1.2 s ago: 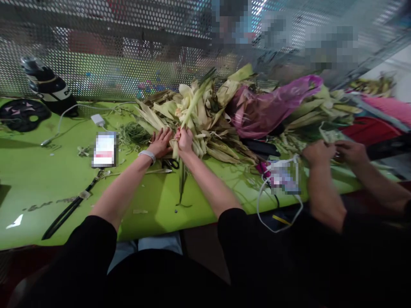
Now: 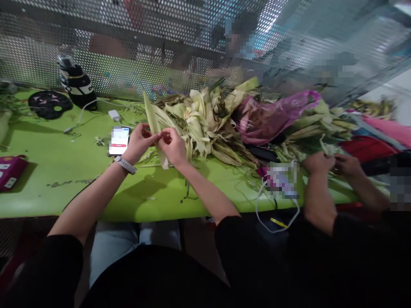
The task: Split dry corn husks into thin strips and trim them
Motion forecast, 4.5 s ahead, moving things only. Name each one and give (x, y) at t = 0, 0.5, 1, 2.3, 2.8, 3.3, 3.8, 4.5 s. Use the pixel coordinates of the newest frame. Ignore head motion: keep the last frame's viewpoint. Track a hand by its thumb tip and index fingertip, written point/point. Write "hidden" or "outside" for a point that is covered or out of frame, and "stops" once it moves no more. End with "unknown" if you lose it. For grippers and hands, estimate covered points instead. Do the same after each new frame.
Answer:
pale corn husk leaf (strips): (153, 127) (145, 138) (151, 142) (150, 147) (152, 142) (116, 126) (97, 116) (155, 152)
left hand: (161, 134)/(153, 128) (148, 147)/(144, 138) (150, 158)/(150, 149) (149, 160)/(145, 164) (147, 157)/(145, 161) (112, 134)/(112, 134) (114, 128)/(114, 129) (155, 162)/(153, 163)
right hand: (157, 138)/(161, 133) (144, 158)/(148, 151) (150, 155)/(151, 149) (150, 159)/(155, 161) (153, 157)/(155, 159) (194, 131)/(195, 130) (169, 151)/(175, 151) (150, 157)/(153, 159)

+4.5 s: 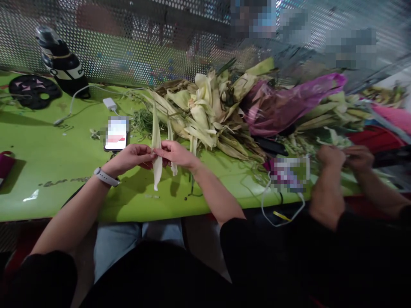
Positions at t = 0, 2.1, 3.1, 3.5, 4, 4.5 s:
pale corn husk leaf (strips): (157, 147) (88, 103) (140, 138) (149, 132) (154, 132) (157, 136)
left hand: (157, 158)/(155, 160) (102, 120)/(104, 122) (147, 144)/(147, 143) (159, 152)/(155, 152) stops
right hand: (152, 152)/(154, 154) (209, 118)/(204, 124) (171, 144)/(175, 148) (159, 146)/(164, 147) (155, 143)/(162, 147) (156, 151)/(158, 151)

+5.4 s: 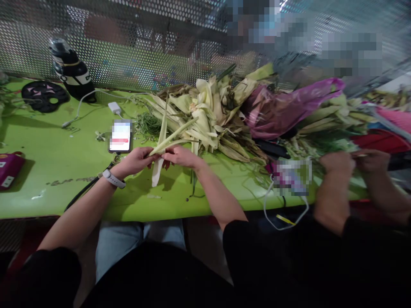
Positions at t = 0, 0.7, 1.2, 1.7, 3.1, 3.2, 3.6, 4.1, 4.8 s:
pale corn husk leaf (strips): (164, 143) (163, 143) (164, 150) (163, 147) (147, 128) (149, 128) (147, 127) (145, 126) (49, 129)
left hand: (159, 158)/(159, 161) (156, 156)/(153, 159) (158, 163)/(156, 166) (154, 159)/(151, 162) (153, 141)/(149, 149) (152, 141)/(148, 149) (151, 140)/(148, 148) (152, 142)/(149, 151) (53, 121)/(63, 126)
right hand: (161, 157)/(158, 160) (158, 157)/(157, 160) (159, 164)/(155, 166) (155, 159)/(158, 161) (151, 151)/(155, 156) (151, 155)/(154, 159) (152, 157)/(153, 160) (154, 153)/(156, 157) (181, 134)/(179, 137)

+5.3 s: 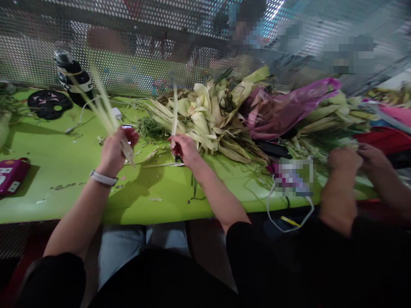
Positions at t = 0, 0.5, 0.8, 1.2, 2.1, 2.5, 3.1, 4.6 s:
pale corn husk leaf (strips): (111, 120) (141, 133) (138, 133) (133, 138) (157, 148) (166, 166) (160, 137) (174, 142)
left hand: (119, 128)/(130, 133) (150, 142)/(155, 147) (149, 141)/(154, 144) (139, 134)/(144, 143) (145, 143)/(141, 141) (160, 175)/(155, 180) (158, 152)/(159, 156) (164, 157)/(158, 168)
right hand: (171, 138)/(170, 141) (150, 160)/(153, 164) (147, 163)/(152, 165) (146, 173)/(147, 173) (168, 163)/(170, 163) (181, 164)/(180, 164) (163, 142)/(161, 145) (178, 130)/(176, 136)

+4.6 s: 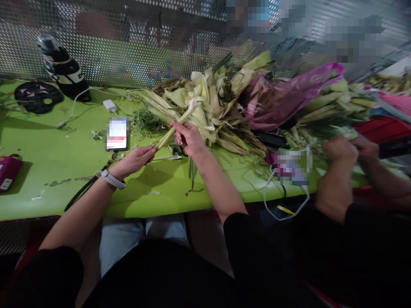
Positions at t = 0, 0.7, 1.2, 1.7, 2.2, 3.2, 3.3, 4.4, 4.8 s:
pale corn husk leaf (strips): (170, 134) (167, 134) (143, 108) (134, 115) (135, 118) (149, 134) (149, 134) (153, 138) (152, 137)
black-handled scissors: (177, 151) (177, 151) (177, 151) (177, 151) (177, 151) (184, 152) (185, 152) (179, 154) (194, 148)
thin corn husk strip: (166, 158) (166, 158) (166, 158) (166, 158) (166, 158) (167, 146) (168, 152) (164, 169) (166, 170)
left hand: (160, 150)/(154, 162) (151, 152)/(152, 157) (135, 133)/(138, 140) (128, 126)/(131, 130) (132, 126)/(136, 131) (145, 144)/(147, 148) (146, 145)/(148, 150) (151, 151)/(151, 157) (148, 147)/(150, 152)
right hand: (173, 121)/(172, 127) (171, 120)/(171, 129) (163, 132)/(161, 129) (153, 155)/(153, 156) (168, 140)/(169, 140) (186, 146)/(190, 145) (184, 149)/(189, 150) (176, 153)/(184, 156) (191, 146)/(196, 151)

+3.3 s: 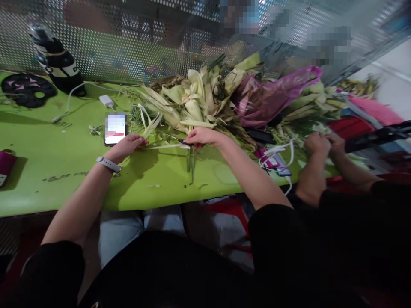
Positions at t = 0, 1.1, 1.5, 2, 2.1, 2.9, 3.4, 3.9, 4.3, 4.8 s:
black-handled scissors: (186, 144) (179, 146) (194, 140) (178, 146) (177, 146) (174, 146) (175, 147) (177, 151) stops
thin corn husk strip: (167, 146) (164, 163) (165, 164) (164, 163) (164, 163) (163, 161) (160, 161) (159, 161) (159, 161) (162, 161)
right hand: (182, 143)/(187, 144) (175, 147)/(182, 150) (189, 141)/(193, 145) (175, 144)/(178, 150) (173, 143)/(176, 150) (165, 146)/(175, 151) (176, 152)/(181, 150) (158, 146)/(154, 139) (155, 142)/(156, 142) (155, 143)/(155, 140)

